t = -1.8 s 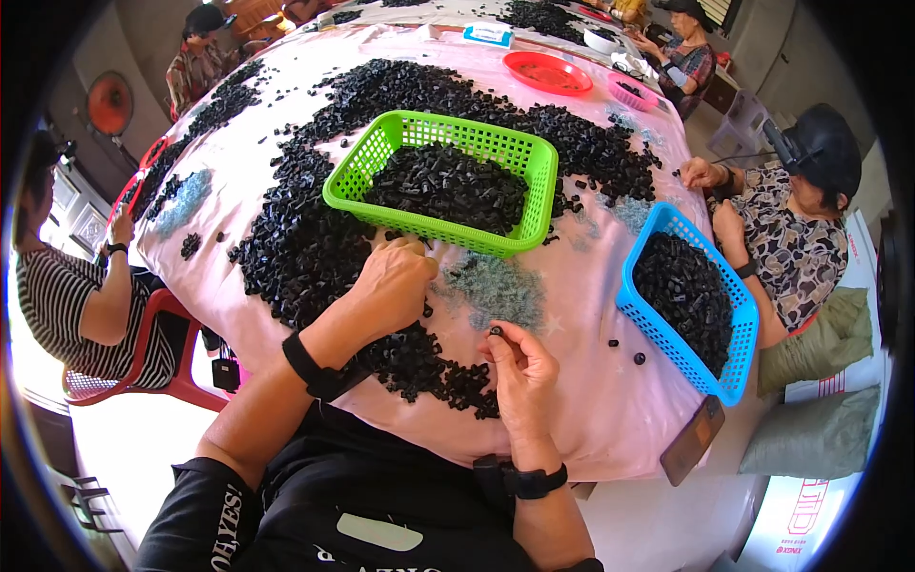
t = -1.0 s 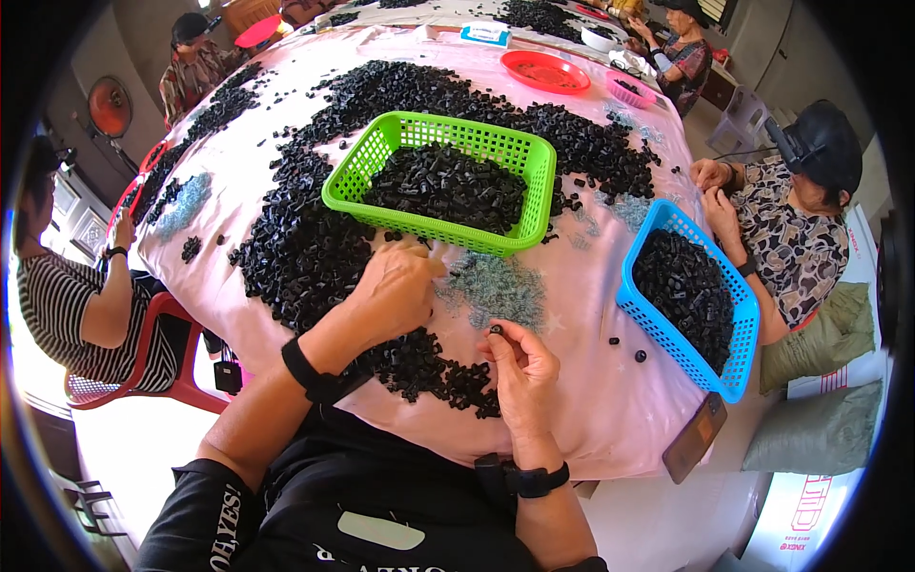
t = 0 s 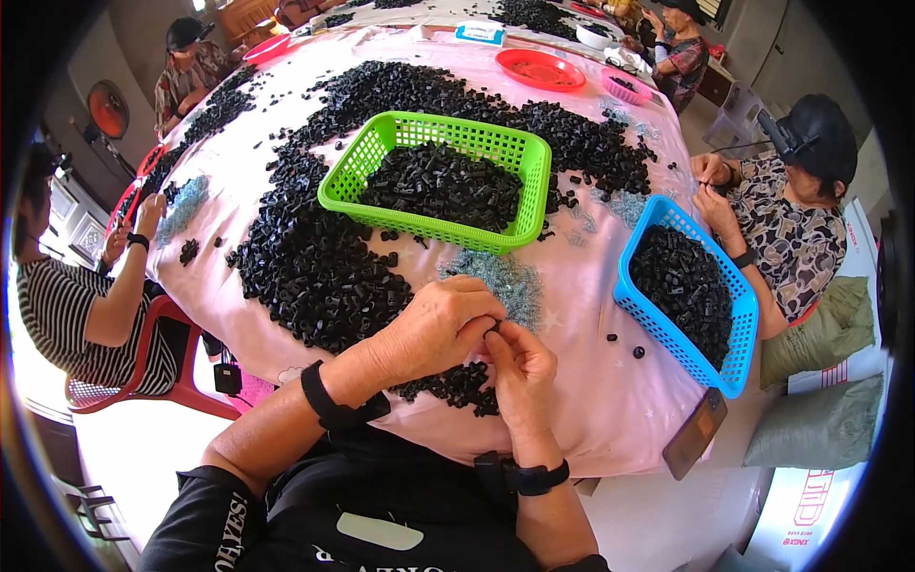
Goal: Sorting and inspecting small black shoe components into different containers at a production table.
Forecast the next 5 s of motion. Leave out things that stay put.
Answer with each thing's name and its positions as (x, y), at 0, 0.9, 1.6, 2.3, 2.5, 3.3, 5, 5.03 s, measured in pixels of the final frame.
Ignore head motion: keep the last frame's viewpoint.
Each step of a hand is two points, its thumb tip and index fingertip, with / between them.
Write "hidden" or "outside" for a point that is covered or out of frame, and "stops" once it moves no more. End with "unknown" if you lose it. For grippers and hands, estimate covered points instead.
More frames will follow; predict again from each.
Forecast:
left hand: (487, 322)/(494, 315) (488, 322)/(492, 316) (488, 330)/(499, 317) (491, 347)/(508, 309) (492, 349)/(507, 310) (492, 351)/(499, 325) (389, 254)/(392, 253) (390, 256)/(392, 255)
right hand: (489, 334)/(484, 322) (493, 332)/(487, 323) (499, 330)/(491, 322) (505, 330)/(492, 324) (505, 329)/(492, 326) (503, 330)/(490, 330) (508, 324)/(497, 318) (508, 324)/(497, 319)

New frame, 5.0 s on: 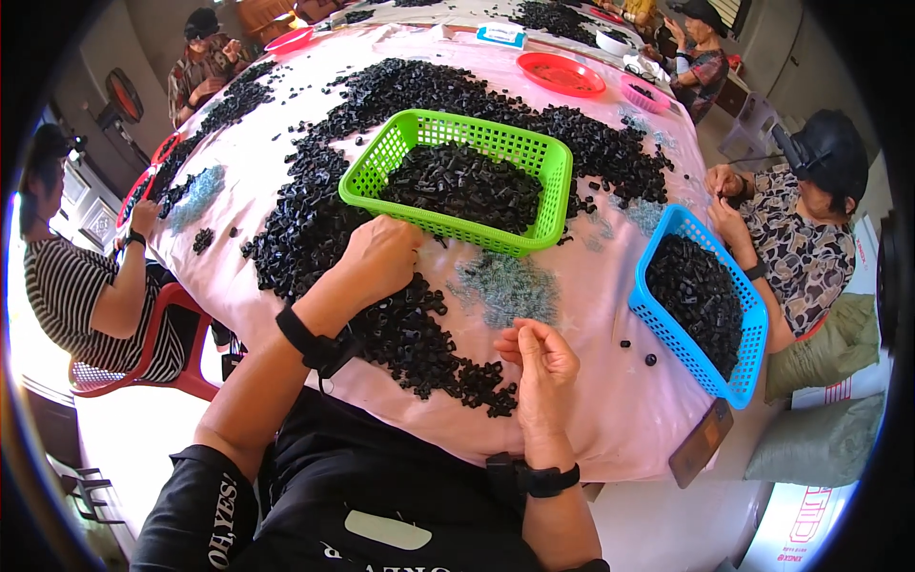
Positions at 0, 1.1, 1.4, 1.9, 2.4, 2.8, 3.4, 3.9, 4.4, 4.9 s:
left hand: (409, 253)/(411, 252) (463, 312)/(470, 309) (472, 311)/(478, 305) (509, 318)/(514, 310) (511, 323)/(516, 317) (502, 327)/(511, 321) (511, 334)/(523, 318) (399, 278)/(406, 273) (431, 295)/(440, 294) (442, 291)/(441, 289)
right hand: (525, 327)/(514, 321) (514, 333)/(515, 321) (510, 334)/(511, 318) (505, 335)/(505, 323) (511, 332)/(507, 324) (512, 334)/(509, 325) (524, 331)/(521, 323) (522, 330)/(519, 324) (519, 331)/(517, 323) (511, 332)/(510, 326)

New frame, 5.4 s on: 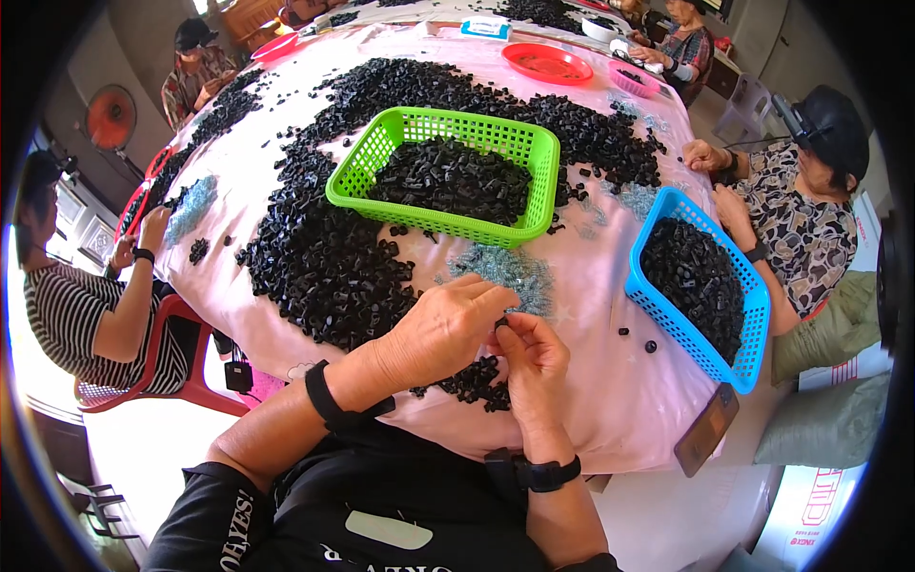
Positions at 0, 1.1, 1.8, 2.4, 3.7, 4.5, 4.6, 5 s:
small black plastic cap: (502, 322) (506, 328) (505, 331) (505, 328) (496, 297) hidden hidden hidden
small black plastic cap: hidden hidden hidden hidden hidden (443, 309) (447, 310) (511, 319)
left hand: (497, 318)/(511, 301) (498, 351)/(513, 313) (500, 348)/(514, 312) (499, 340)/(507, 311) (495, 309)/(499, 281) (434, 318)/(432, 307) (439, 316)/(436, 306) (492, 317)/(494, 307)
right hand: (501, 327)/(500, 318) (514, 322)/(505, 316) (511, 323)/(498, 323) (512, 321)/(496, 324) (527, 322)/(510, 324) (526, 318)/(510, 315) (518, 319)/(505, 315) (511, 321)/(510, 309)

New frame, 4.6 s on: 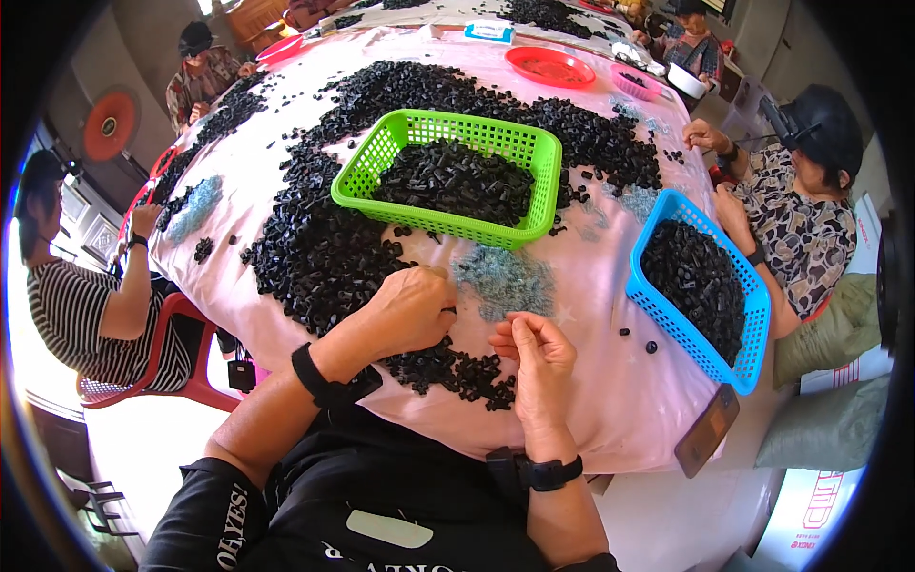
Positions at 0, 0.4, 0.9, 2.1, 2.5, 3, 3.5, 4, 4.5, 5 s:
small black plastic cap: (450, 310) (513, 319) (516, 317) (507, 323) stops
left hand: (442, 316)/(440, 306) (494, 316)/(496, 307) (459, 301)/(458, 298) (504, 318)/(506, 312) (457, 273)/(462, 264) (424, 291)/(417, 286) (438, 300)/(438, 294) (445, 312)/(451, 299) (492, 310)/(498, 307) (502, 314)/(509, 311)
right hand: (520, 319)/(508, 315) (513, 321)/(512, 310) (514, 320)/(513, 314) (497, 326)/(495, 319) stops

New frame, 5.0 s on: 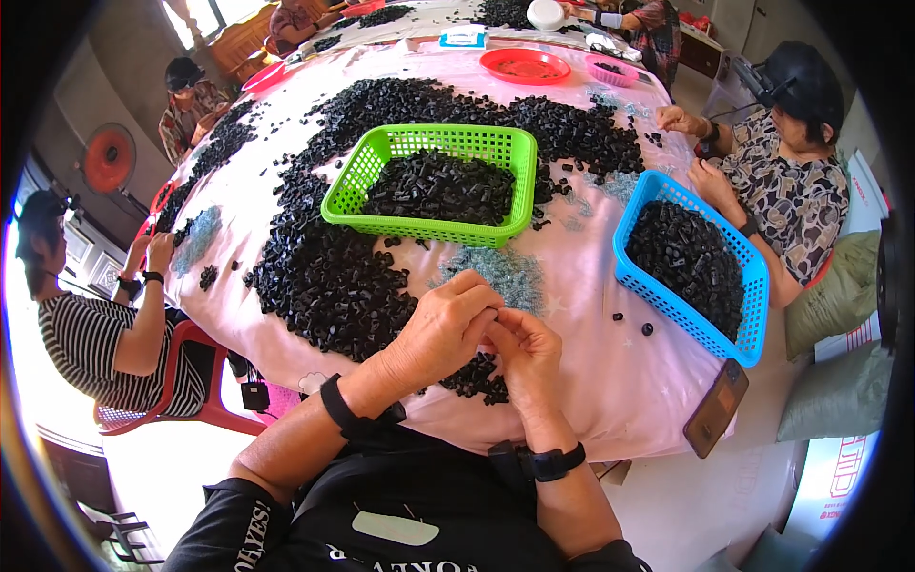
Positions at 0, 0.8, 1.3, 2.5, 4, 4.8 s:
left hand: (490, 309)/(496, 307) (494, 340)/(510, 299) (494, 338)/(498, 297) (493, 336)/(492, 300) (446, 246)/(453, 232) (418, 302)/(425, 300)
right hand: (488, 322)/(485, 315) (503, 314)/(494, 313) (497, 319)/(485, 322) (500, 316)/(484, 328) (527, 307)/(510, 304) (517, 309)/(504, 308)

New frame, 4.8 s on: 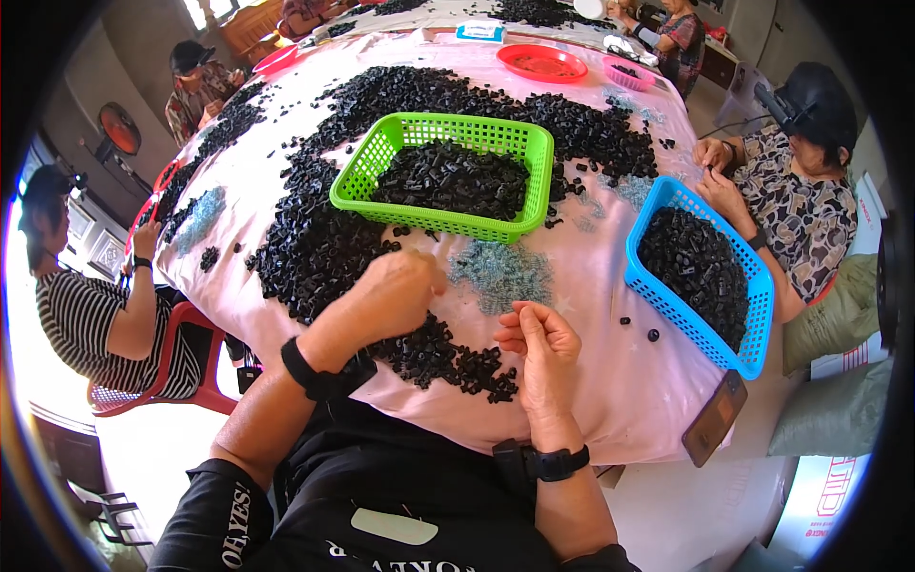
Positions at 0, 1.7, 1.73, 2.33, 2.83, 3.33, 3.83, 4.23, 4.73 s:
small black plastic cap: hidden (489, 318) (489, 319) (511, 315) (499, 331) hidden hidden hidden hidden
left hand: (425, 294)/(432, 293) (481, 310)/(486, 307) (481, 310)/(487, 307) (500, 310)/(510, 303) (464, 274)/(469, 270) (454, 294)/(456, 288) (480, 304)/(480, 295) (485, 323)/(495, 312) (492, 328)/(513, 313)
right hand: (526, 307)/(513, 305) (488, 327)/(495, 305) (488, 328)/(494, 307) (510, 318)/(511, 305) (537, 307)/(535, 302) (511, 314)/(512, 300) (499, 323)/(499, 306) (494, 323)/(495, 308) (497, 321)/(501, 301)

